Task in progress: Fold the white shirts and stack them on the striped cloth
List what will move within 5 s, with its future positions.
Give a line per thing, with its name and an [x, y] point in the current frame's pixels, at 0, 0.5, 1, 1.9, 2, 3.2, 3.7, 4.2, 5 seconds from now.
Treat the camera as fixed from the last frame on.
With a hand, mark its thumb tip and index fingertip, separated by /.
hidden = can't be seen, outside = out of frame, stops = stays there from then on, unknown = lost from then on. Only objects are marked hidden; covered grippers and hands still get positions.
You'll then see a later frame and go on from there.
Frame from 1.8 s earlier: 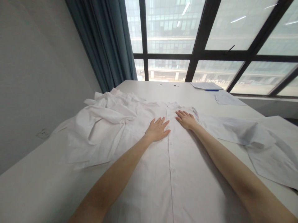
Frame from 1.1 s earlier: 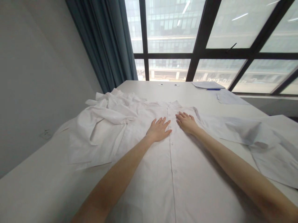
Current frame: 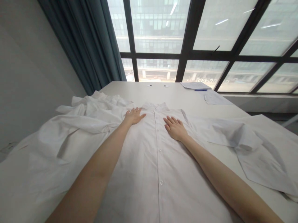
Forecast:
white button-up shirt: [160, 158] [160, 154] stops
left hand: [145, 114]/[142, 109] [143, 109]/[142, 105] [143, 109]/[148, 108] [141, 109]/[146, 109] [141, 109]/[146, 110] [154, 110]/[155, 112] [147, 107]/[149, 108] [143, 110]/[143, 109] [156, 116]/[156, 110]
right hand: [165, 125]/[164, 119] [168, 113]/[166, 108] [167, 111]/[167, 106] [173, 109]/[168, 108] [170, 110]/[167, 108] [163, 111]/[159, 111] [162, 110]/[163, 117] [170, 111]/[169, 108] [162, 115]/[162, 110]

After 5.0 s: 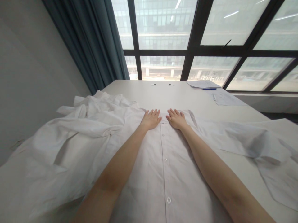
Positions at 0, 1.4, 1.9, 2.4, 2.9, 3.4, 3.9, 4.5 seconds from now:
white button-up shirt: [165, 160] [165, 159] [165, 161] [165, 161] [165, 168] [168, 201] stops
left hand: [160, 118]/[161, 111] [153, 112]/[155, 108] [161, 118]/[158, 111] [149, 115]/[145, 110] [152, 128]/[150, 118] [136, 153]/[137, 140] [160, 219]/[166, 188] outside/[178, 218]
right hand: [167, 116]/[167, 111] [172, 113]/[169, 107] [166, 117]/[167, 111] [169, 117]/[173, 110] [184, 125]/[182, 116] [204, 151]/[199, 139] [192, 199]/[181, 176] [208, 174]/[200, 159]

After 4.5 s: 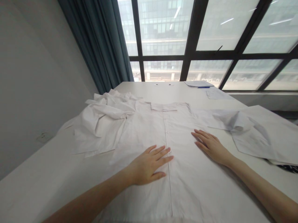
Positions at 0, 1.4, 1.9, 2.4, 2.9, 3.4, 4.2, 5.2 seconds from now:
left hand: [166, 176]/[175, 159] [155, 148]/[160, 137] [155, 159]/[169, 145] [156, 171]/[170, 163] [165, 171]/[164, 168] [146, 157]/[148, 154] [148, 163]/[153, 155] [151, 199]/[154, 176]
right hand: [197, 141]/[192, 134] [196, 132]/[191, 128] [192, 135]/[186, 133] [187, 138]/[180, 137] [187, 138]/[181, 137] [186, 140]/[180, 138] [183, 146]/[176, 143] [183, 142]/[177, 137]

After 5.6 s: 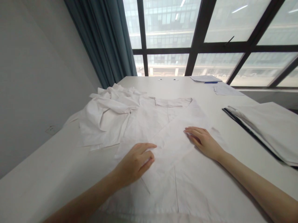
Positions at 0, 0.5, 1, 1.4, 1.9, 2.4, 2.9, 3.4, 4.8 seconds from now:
left hand: [151, 159]/[152, 161] [142, 148]/[145, 148] [148, 157]/[153, 151] [158, 194]/[167, 164] [159, 195]/[168, 164] [146, 150]/[150, 142] [136, 142]/[136, 146] [140, 147]/[147, 140] [147, 149]/[150, 137]
right hand: [190, 136]/[184, 132] [191, 136]/[184, 132] [208, 126]/[202, 119] [208, 122]/[206, 113] [209, 122]/[206, 114] [210, 119]/[207, 113] [212, 117]/[209, 116] [203, 111]/[202, 109] [211, 118]/[208, 113]

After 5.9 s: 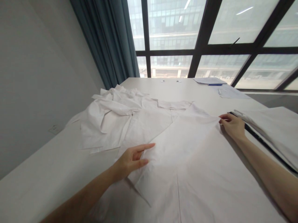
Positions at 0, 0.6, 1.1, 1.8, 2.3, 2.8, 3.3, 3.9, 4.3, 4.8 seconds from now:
left hand: [150, 160]/[155, 146] [154, 177]/[166, 166] [157, 193]/[172, 177] [155, 177]/[164, 163] [150, 166]/[159, 152] [151, 167]/[162, 155] [152, 169]/[162, 155] [151, 168]/[162, 155] [160, 203]/[173, 176] [159, 193]/[162, 184]
right hand: [220, 118]/[215, 113] [202, 123]/[196, 119] [190, 115]/[191, 110] [201, 109]/[201, 108] [202, 110]/[203, 111] [189, 112]/[188, 109] [189, 109]/[191, 105] [192, 109]/[188, 104] [184, 134]/[177, 127] [216, 124]/[209, 117]

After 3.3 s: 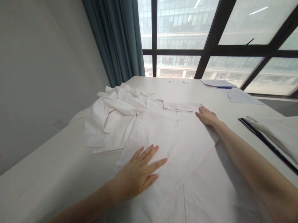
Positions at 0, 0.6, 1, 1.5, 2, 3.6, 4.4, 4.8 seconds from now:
white button-up shirt: [183, 159] [182, 159] [182, 160] [182, 163] [182, 164] stops
left hand: [155, 174]/[167, 161] [155, 174]/[166, 160] [164, 215]/[178, 186] [162, 203]/[166, 194] [162, 195]/[164, 194] [163, 205]/[178, 188] stops
right hand: [196, 112]/[198, 108] [199, 113]/[195, 106] [190, 140]/[183, 131] [226, 130]/[218, 123] [224, 129]/[220, 125] unknown

